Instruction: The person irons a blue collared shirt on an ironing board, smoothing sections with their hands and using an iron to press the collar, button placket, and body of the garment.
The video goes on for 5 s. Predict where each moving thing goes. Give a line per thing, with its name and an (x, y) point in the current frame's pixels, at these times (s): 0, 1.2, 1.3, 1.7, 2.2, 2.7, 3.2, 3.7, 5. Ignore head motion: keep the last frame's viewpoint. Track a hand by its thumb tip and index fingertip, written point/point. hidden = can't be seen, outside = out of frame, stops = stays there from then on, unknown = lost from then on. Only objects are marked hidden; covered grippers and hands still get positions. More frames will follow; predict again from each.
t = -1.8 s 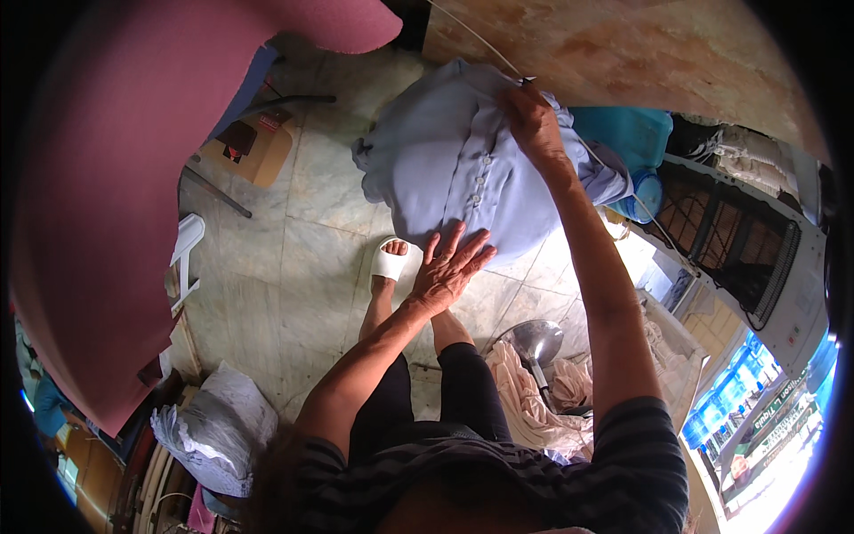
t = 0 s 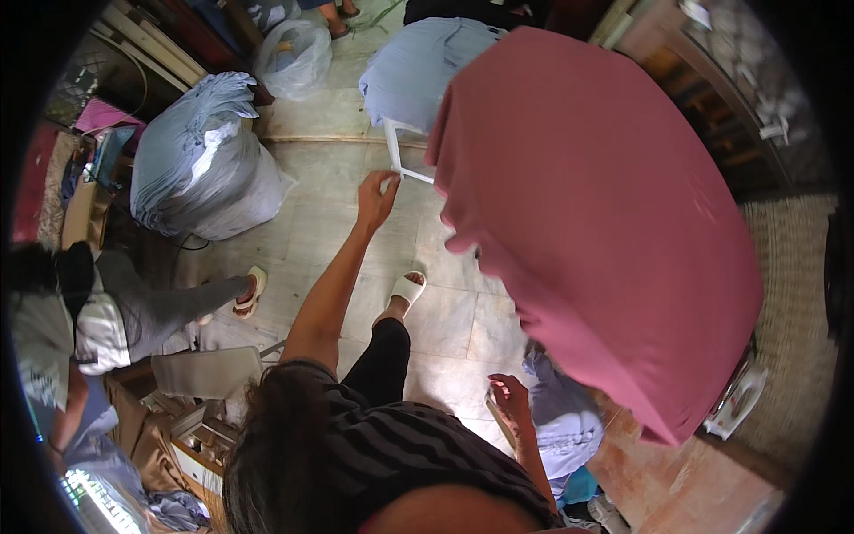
light blue buttoned shirt: (416, 69) (451, 27) (446, 16) outside (617, 136) (616, 164) (620, 164) (629, 154) hidden
left hand: (397, 178)/(393, 171) outside outside unknown
right hand: (492, 384)/(490, 376) outside (450, 3)/outside unknown

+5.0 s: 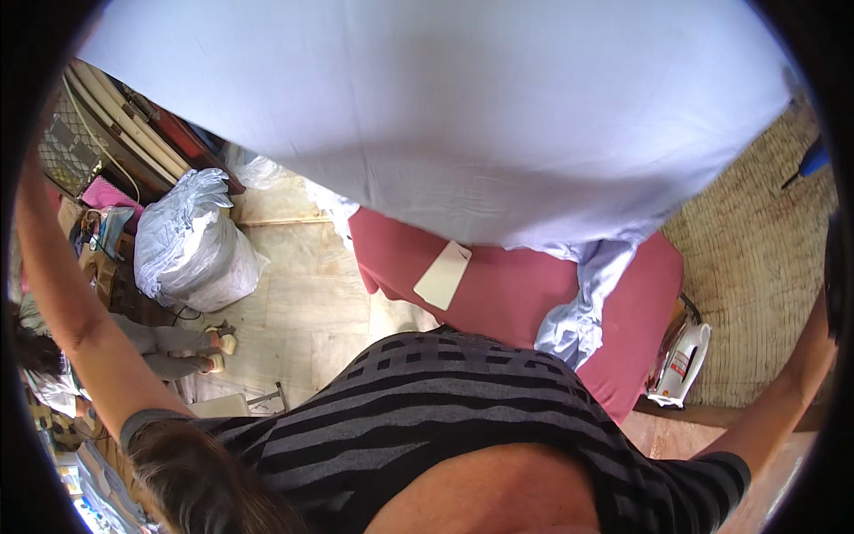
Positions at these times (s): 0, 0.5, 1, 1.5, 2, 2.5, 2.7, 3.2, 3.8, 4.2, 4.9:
light blue buttoned shirt: hidden (365, 151) (165, 84) (518, 228) (541, 251) (517, 237) (501, 242) (498, 230) (521, 245) (528, 256) (548, 248)

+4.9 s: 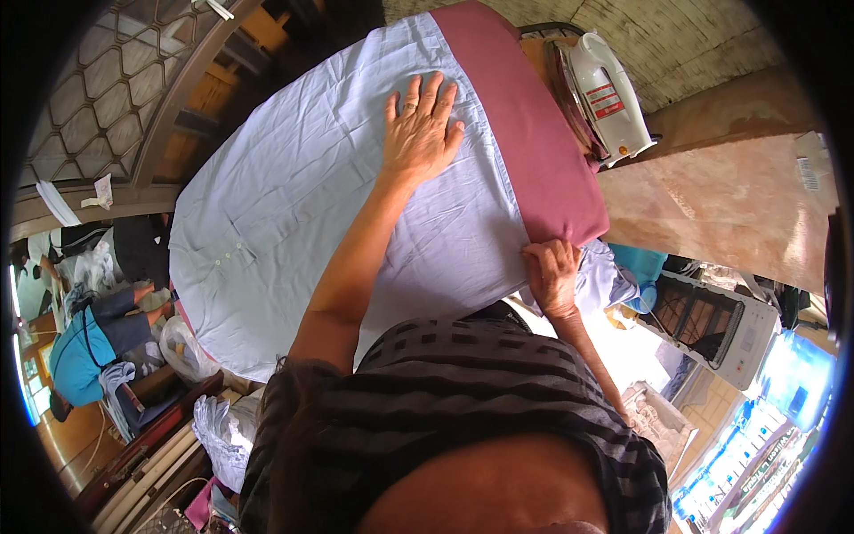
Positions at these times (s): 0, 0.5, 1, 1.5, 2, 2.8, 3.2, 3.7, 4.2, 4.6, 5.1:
light blue buttoned shirt: (340, 200) (348, 192) (348, 203) (337, 202) (338, 209) (345, 212) (335, 213) (332, 214) (329, 224) (332, 240) (330, 235)
white clothes iron: (603, 100) (603, 100) (603, 100) (603, 100) (603, 100) (603, 100) (594, 98) (611, 99) (479, 143) (436, 125) (407, 87)
left hand: (456, 124)/(451, 86) (457, 128)/(450, 87) (452, 128)/(445, 88) (429, 134)/(418, 96) (325, 166)/(310, 169) (399, 138)/(385, 108) (388, 141)/(374, 112) (393, 138)/(379, 108) (393, 137)/(376, 109) (355, 146)/(339, 121) (357, 143)/(338, 119)
right hand: (524, 256)/(528, 246) (482, 128)/(493, 124) (496, 170)/(496, 146) (473, 98)/(460, 84) (475, 95)/(463, 82) (472, 104)/(457, 88) (581, 71)/(588, 48) (602, 59)/(613, 77) (453, 113)/(472, 94) (406, 96)/(433, 82) (372, 60)/(388, 43)

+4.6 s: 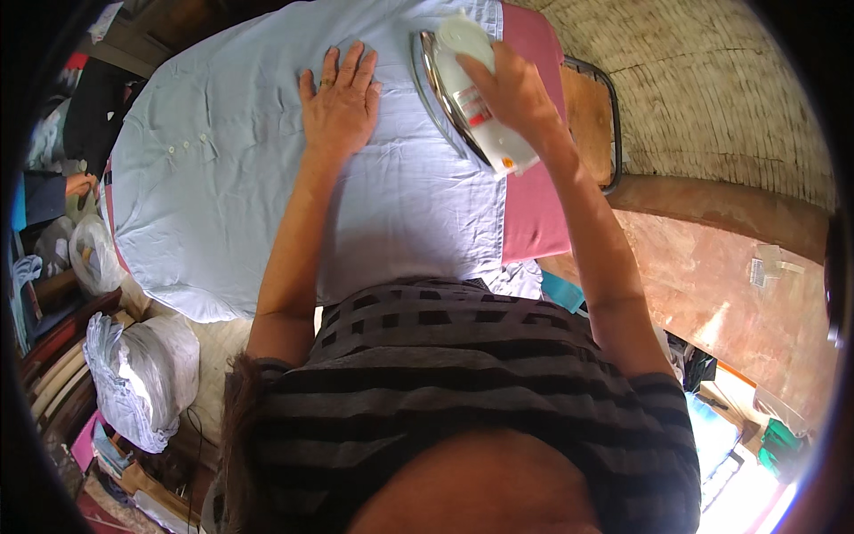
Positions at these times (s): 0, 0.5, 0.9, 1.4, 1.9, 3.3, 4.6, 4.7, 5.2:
light blue buttoned shirt: (307, 167) (306, 161) (303, 153) (312, 163) (304, 163) (289, 166) (270, 167) (273, 163) (256, 161)
white clothes iron: (471, 100) (457, 54) (519, 83) (495, 73) (491, 75) (343, 70) (331, 67) (356, 74) (319, 73)
left hand: (377, 82)/(373, 53) (379, 81)/(373, 50) (385, 84)/(376, 53) (372, 82)/(369, 52) (176, 138)/(163, 126) (137, 140)/(134, 153) (142, 135)/(139, 146) (140, 136)/(138, 148) (227, 91)/(216, 82)
right hand: (463, 61)/(488, 62) (442, 15)/(463, 9) (505, 54)/(520, 42) (508, 66)/(508, 47) (506, 68)/(501, 45) (332, 72)/(345, 42) (320, 69)/(333, 40) (351, 79)/(358, 49) (298, 72)/(321, 43)

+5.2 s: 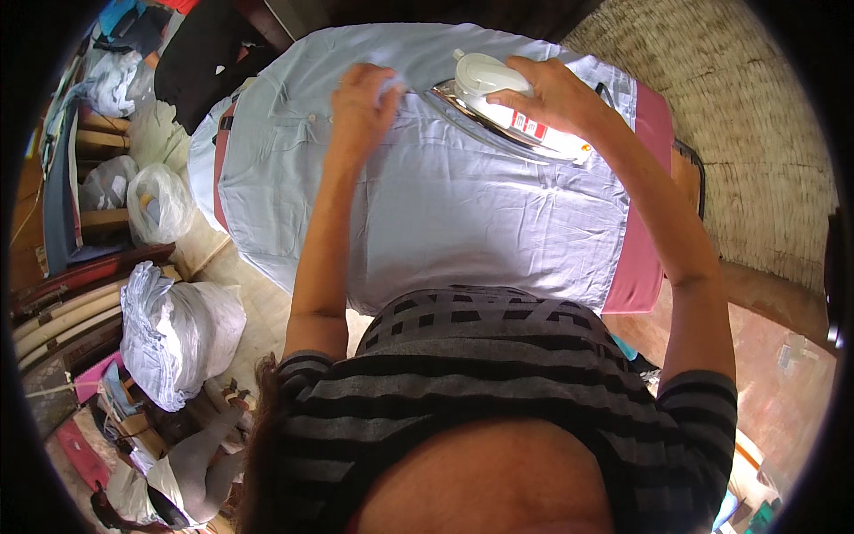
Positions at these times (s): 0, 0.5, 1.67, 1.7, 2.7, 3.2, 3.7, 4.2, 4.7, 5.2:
light blue buttoned shirt: (414, 167) (425, 164) (446, 159) (447, 159) (453, 184) (476, 179) (476, 181) (473, 177) (443, 172) (425, 176)
white clothes iron: (507, 109) (556, 168) (613, 190) (612, 191) (567, 118) (594, 118) (596, 119) (582, 119) (577, 121) (540, 144)
left hand: (399, 89)/(387, 75) (429, 102)/(418, 99) (446, 99)/(431, 103) (446, 99)/(431, 103) (440, 97)/(428, 96) (425, 93)/(412, 95) (413, 92)/(403, 96) (423, 94)/(413, 95) (443, 92)/(427, 87) (445, 99)/(434, 90)
right hand: (494, 103)/(509, 81) (547, 152)/(563, 141) (617, 189)/(633, 185) (616, 191)/(632, 185) (575, 110)/(579, 87) (594, 122)/(599, 99) (599, 126)/(607, 104) (583, 126)/(591, 101) (565, 109)/(575, 93) (534, 136)/(560, 123)

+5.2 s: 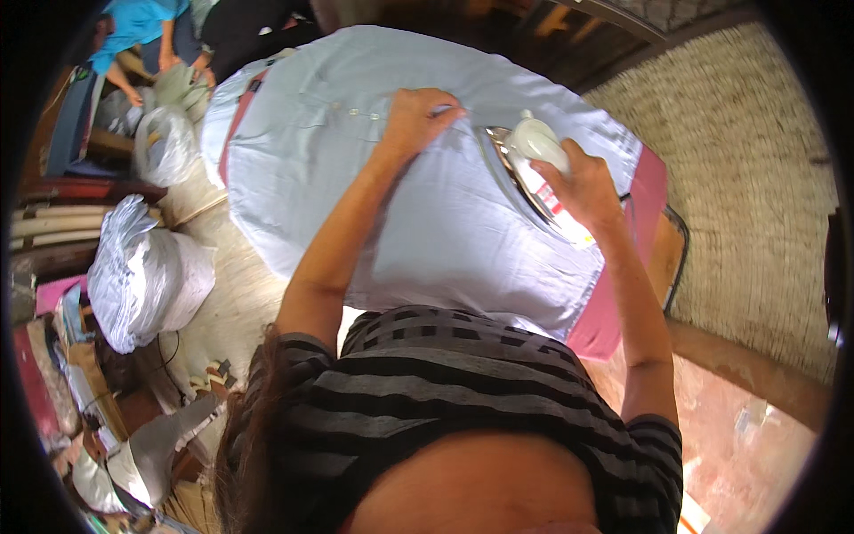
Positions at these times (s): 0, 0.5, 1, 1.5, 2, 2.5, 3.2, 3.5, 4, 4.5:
light blue buttoned shirt: (427, 180) (426, 173) (414, 170) (422, 172) (414, 178) (407, 178) (407, 173) (404, 167) (401, 174) (408, 183)
white clothes iron: (540, 178) (552, 189) (548, 190) (550, 189) (485, 169) (490, 169) (512, 179) (509, 162) (472, 141) (475, 138)
left hand: (466, 115)/(459, 105) (328, 106)/(304, 107) (322, 105)/(308, 111) (338, 110)/(330, 123) (330, 111)/(325, 122) (336, 114)/(337, 108) stops
right hand: (536, 168)/(564, 164) (549, 181)/(573, 177) (549, 185)/(571, 175) (549, 187)/(570, 177) (483, 172)/(507, 158) (485, 172)/(510, 162) (511, 181)/(527, 166) (504, 161)/(523, 146) (470, 144)/(490, 126) (468, 127)/(483, 112)

